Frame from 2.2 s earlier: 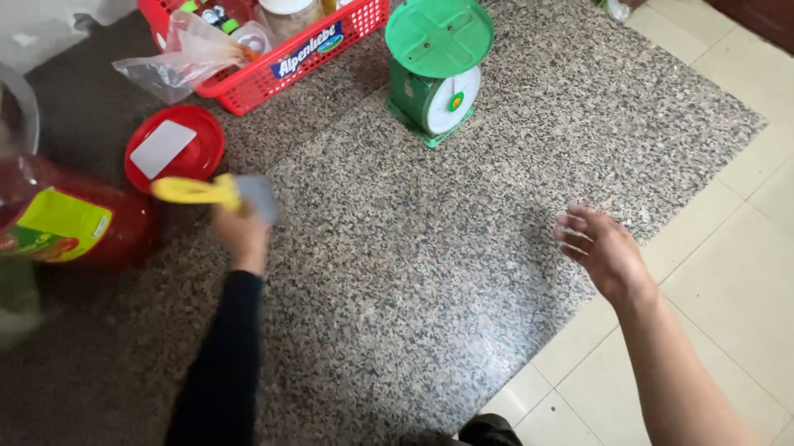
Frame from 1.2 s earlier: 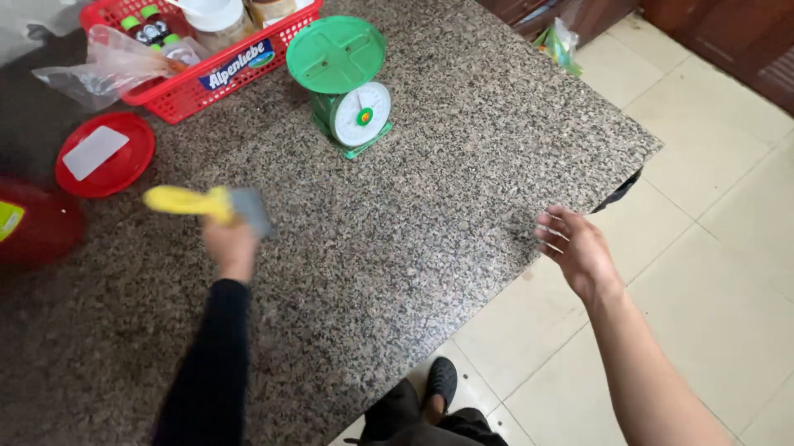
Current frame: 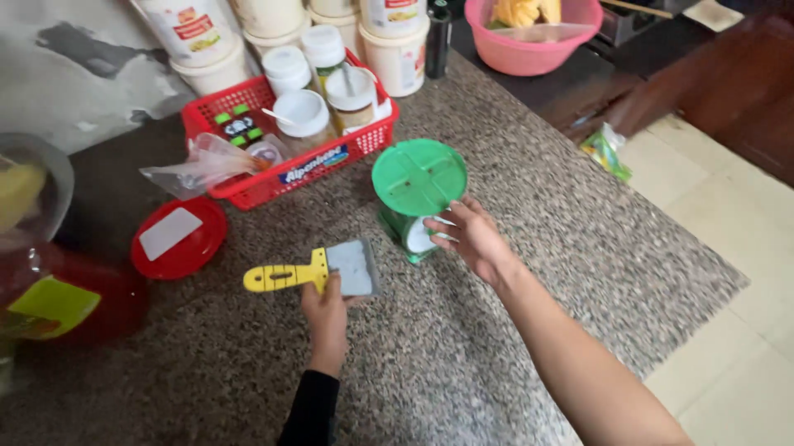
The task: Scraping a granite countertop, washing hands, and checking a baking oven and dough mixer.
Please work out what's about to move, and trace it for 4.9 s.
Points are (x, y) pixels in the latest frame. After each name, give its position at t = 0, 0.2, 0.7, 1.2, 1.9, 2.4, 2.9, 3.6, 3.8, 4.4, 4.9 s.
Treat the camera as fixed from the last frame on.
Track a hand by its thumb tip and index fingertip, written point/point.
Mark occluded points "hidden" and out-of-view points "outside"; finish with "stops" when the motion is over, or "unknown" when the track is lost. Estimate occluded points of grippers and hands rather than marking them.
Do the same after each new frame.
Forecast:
yellow-handled metal scraper: (316, 271) (317, 262) (309, 244) (267, 269) (586, 368) (264, 245) (610, 326) (332, 211) (490, 233) (400, 202) (542, 214)
green kitchen scale: (418, 201) (422, 192) (441, 99) (433, 105) stops
left hand: (335, 275)/(334, 268) (334, 265)/(334, 259) (327, 245)/(324, 242) (285, 271)/(280, 266) (574, 398)/(564, 388) (280, 252)/(265, 238) (597, 357)/(589, 352) (348, 223)/(336, 207) (501, 256)/(498, 265) (420, 210)/(413, 200) (555, 237)/(547, 237)
right hand: (455, 204)/(450, 195) (450, 184)/(447, 166) (461, 88)/(461, 69) (453, 122)/(443, 126) (603, 236)/(594, 233) (600, 268)/(593, 266) (696, 279)/(678, 274) (694, 288)/(679, 282) (690, 283)/(673, 276) (697, 265)/(683, 261) (755, 291)/(739, 283)

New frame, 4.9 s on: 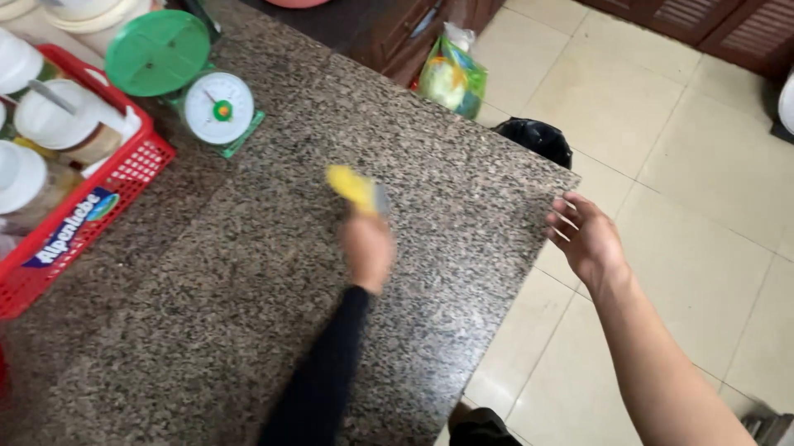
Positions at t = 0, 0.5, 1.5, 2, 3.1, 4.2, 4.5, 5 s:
yellow-handled metal scraper: (360, 193) (327, 200) (507, 200) (167, 228) (274, 112) (735, 41) outside outside
left hand: (381, 215)/(376, 215) (355, 209)/(345, 195) (543, 202)/(534, 190) (209, 208)/(189, 201) (308, 96)/(294, 85) outside outside outside
right hand: (578, 201)/(565, 197) (592, 186)/(582, 183) (706, 156)/(683, 151) (613, 101)/(595, 104) (644, 100)/(623, 101) outside outside outside

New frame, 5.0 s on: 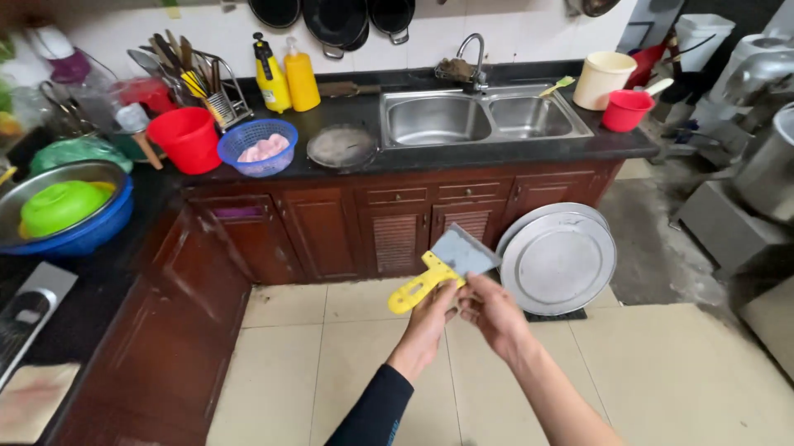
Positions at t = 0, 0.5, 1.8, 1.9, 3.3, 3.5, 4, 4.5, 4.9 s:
yellow-handled metal scraper: (440, 269) (395, 151) (351, 122) stops
chrome faucet with lever handle: (475, 64) (475, 64) (475, 64) (475, 64) (478, 34) (480, 27) outside stops
left hand: (450, 285)/(456, 280) (381, 170)/(351, 147) (392, 54)/(413, 61) (407, 43)/(430, 47) (460, 88)/(465, 88) (460, 91)/(464, 90) (466, 76)/(464, 86) (459, 101)/(460, 111) (464, 86)/(463, 94)
right hand: (472, 276)/(467, 287) (413, 135)/(409, 140) (469, 53)/(460, 61) (471, 49)/(463, 56) (485, 94)/(482, 95) (485, 95)/(482, 94) (468, 91)/(458, 90) (467, 93)/(458, 94) (469, 87)/(456, 90)

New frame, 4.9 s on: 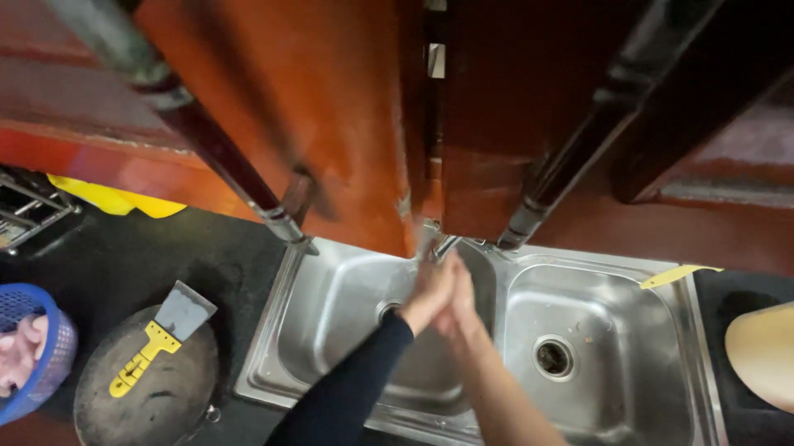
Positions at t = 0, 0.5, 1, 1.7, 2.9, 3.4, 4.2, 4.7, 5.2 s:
chrome faucet with lever handle: (459, 243) (459, 243) (459, 243) (459, 243) (459, 243) (459, 243) (476, 244) (487, 234) (494, 230)
left hand: (452, 251)/(453, 252) (459, 263)/(467, 277) (435, 246)/(435, 251) (415, 274)/(408, 265) (425, 306)/(425, 300) (453, 258)/(447, 261) (414, 294)/(413, 294) (413, 305)/(405, 316) (412, 361)/(412, 339)
right hand: (460, 261)/(433, 253) (460, 268)/(440, 255) (445, 263)/(425, 261) (419, 256)/(402, 249) (404, 243)/(406, 264) (465, 259)/(436, 257) (514, 250)/(508, 252) (515, 248)/(506, 253) (389, 334)/(387, 328)

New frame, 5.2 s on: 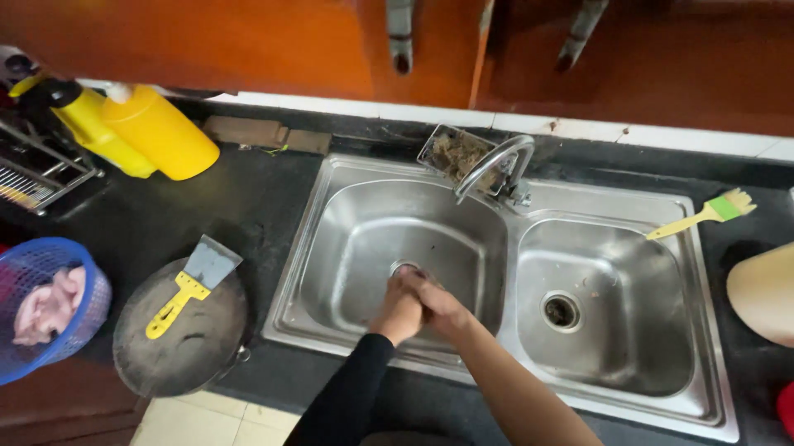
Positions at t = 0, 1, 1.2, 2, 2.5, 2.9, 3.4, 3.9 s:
left hand: (425, 298)/(425, 278) (391, 227)/(426, 202) (387, 316)/(394, 311) outside outside unknown
right hand: (404, 271)/(401, 270) (480, 219)/(452, 205) (430, 270)/(431, 253) outside outside outside unknown

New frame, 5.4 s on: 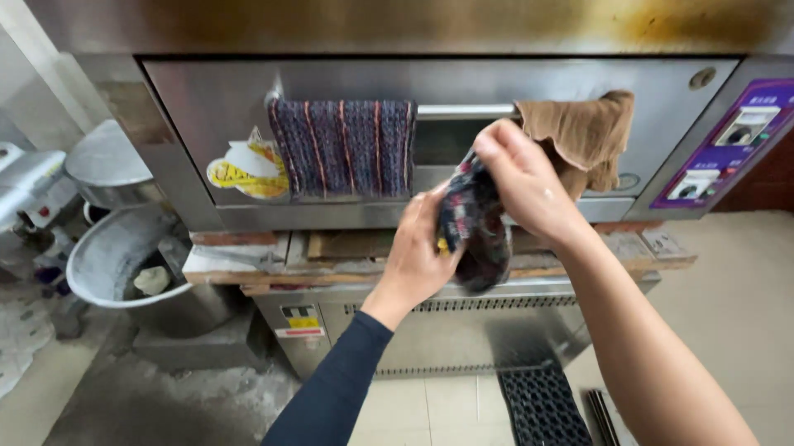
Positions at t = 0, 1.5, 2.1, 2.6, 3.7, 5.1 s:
multicolored checkered cloth: (474, 221) (437, 341) (470, 311) (455, 324) (412, 339) (416, 314)
left hand: (465, 232)/(452, 179) (452, 261)/(454, 256) (439, 301)/(446, 266) (442, 337)/(435, 337) (428, 265)/(424, 252) (396, 272)/(407, 265)
right hand: (480, 143)/(478, 157) (452, 282)/(433, 279) (464, 272)/(439, 275) (444, 280)/(414, 286) (442, 275)/(418, 264) (378, 258)/(397, 235)

